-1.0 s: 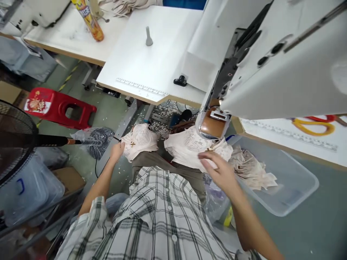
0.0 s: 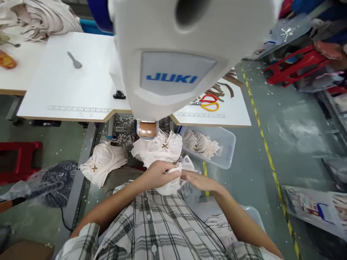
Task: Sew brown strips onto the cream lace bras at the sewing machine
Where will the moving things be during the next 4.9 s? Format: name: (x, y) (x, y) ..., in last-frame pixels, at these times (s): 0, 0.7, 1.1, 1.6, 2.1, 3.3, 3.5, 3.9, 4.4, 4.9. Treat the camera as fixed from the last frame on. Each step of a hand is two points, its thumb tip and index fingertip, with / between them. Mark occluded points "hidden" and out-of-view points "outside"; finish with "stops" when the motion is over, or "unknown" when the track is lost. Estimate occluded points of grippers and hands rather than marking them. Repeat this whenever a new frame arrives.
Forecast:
cream lace bra with brown straps: (171, 178) (166, 166) (171, 157) (171, 162) (167, 164) (174, 157) (174, 155) (169, 162) stops
left hand: (181, 173)/(168, 177) (145, 168)/(142, 173) (131, 149)/(129, 145) (161, 157)/(163, 149) (158, 156)/(157, 159) (156, 156)/(155, 158) (154, 153)/(155, 155) (152, 152)/(153, 153) (155, 155)/(159, 155) (157, 152)/(157, 152)

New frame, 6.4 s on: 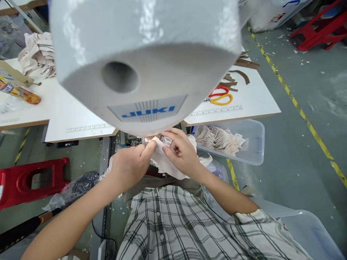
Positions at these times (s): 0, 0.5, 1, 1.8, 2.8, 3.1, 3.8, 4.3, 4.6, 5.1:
cream lace bra with brown straps: (169, 160) (173, 155) (174, 153) (171, 153) (151, 179) (170, 172) (174, 167) (173, 168) (166, 174) (154, 175)
red and yellow scissors: (218, 96) (218, 96) (218, 96) (218, 96) (218, 96) (218, 96) (218, 96) (213, 101) (215, 132) (160, 170)
left hand: (144, 153)/(153, 143) (152, 148)/(152, 138) (152, 147)/(152, 141) (149, 151)/(147, 140) (119, 169)/(122, 167) (134, 161)/(136, 165) (142, 159)/(145, 165) (148, 160)/(149, 167) (142, 157)/(147, 163) (144, 162)/(148, 166)
right hand: (165, 146)/(162, 132) (163, 132)/(156, 132) (162, 131)/(154, 128) (163, 134)/(159, 125) (134, 156)/(132, 156) (139, 168)/(139, 167) (146, 163)/(143, 163) (214, 97)/(215, 92) (216, 135)/(215, 127) (165, 174)/(162, 161)

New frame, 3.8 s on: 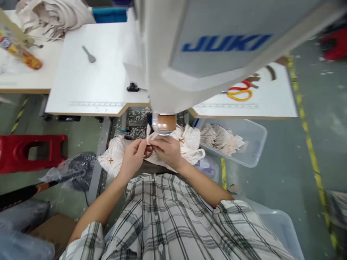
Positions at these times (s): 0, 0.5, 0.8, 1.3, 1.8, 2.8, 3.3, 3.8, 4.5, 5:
cream lace bra with brown straps: (179, 153) (177, 154) (170, 158) (159, 158) (156, 157) (171, 156) (180, 157) (180, 138) (180, 135) (171, 137)
red and yellow scissors: (237, 91) (229, 92) (227, 123) (167, 152) (170, 155) (216, 99) (227, 95) stops
left hand: (147, 141)/(149, 148) (154, 142)/(153, 150) (148, 139)/(151, 146) (149, 143)/(153, 149) (149, 139)/(149, 147) (139, 137)/(143, 134) (178, 153)/(170, 162) (162, 132)/(163, 125) (159, 125)/(160, 122) (156, 126)/(157, 124)
right hand: (150, 146)/(146, 146) (232, 87)/(233, 82) (226, 127)/(226, 119) (168, 159)/(167, 146) (171, 165)/(168, 150) (216, 105)/(218, 98) (184, 162)/(167, 148) (175, 108)/(177, 110) (170, 102)/(170, 102) (169, 106)/(165, 106)

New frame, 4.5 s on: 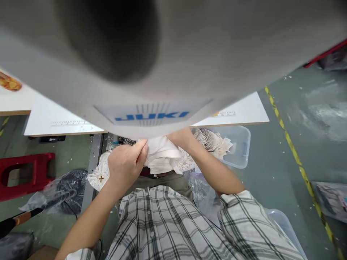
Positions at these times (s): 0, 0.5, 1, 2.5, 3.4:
cream lace bra with brown straps: (165, 154) (157, 156) (155, 159) (162, 174) (163, 170)
left hand: (144, 146)/(145, 142) (141, 148)/(142, 144) (135, 149)/(139, 146) (152, 175)/(153, 177) (144, 180)/(148, 181)
right hand: (153, 121)/(153, 121) (153, 125)/(150, 124) (151, 132)/(145, 132) (166, 203)/(163, 208) (190, 164)/(188, 164)

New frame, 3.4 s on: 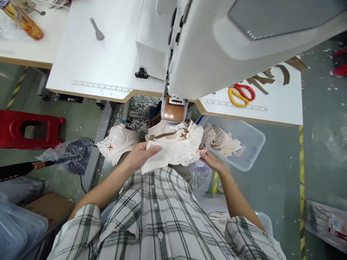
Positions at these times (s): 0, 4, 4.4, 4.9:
cream lace bra with brown straps: (173, 148) (175, 140) (162, 144) (158, 139)
left hand: (161, 147)/(162, 151) (169, 141)/(164, 144) (166, 139)/(164, 137) (165, 146)/(168, 145)
right hand: (200, 150)/(197, 150) (189, 137)/(184, 138) (170, 141)/(166, 140) (168, 146)/(169, 147)

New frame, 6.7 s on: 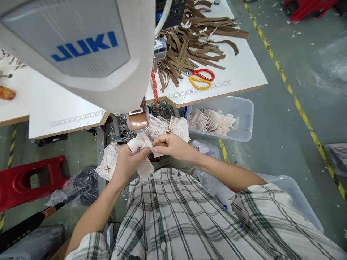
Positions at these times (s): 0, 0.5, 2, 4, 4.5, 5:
cream lace bra with brown straps: (149, 144) (147, 144) (145, 134) stops
left hand: (151, 148)/(149, 150) (136, 150)/(140, 141) (141, 142)/(140, 122) (142, 135)/(135, 122) stops
right hand: (153, 149)/(154, 152) (153, 146)/(153, 147) (144, 119)/(141, 120) unknown

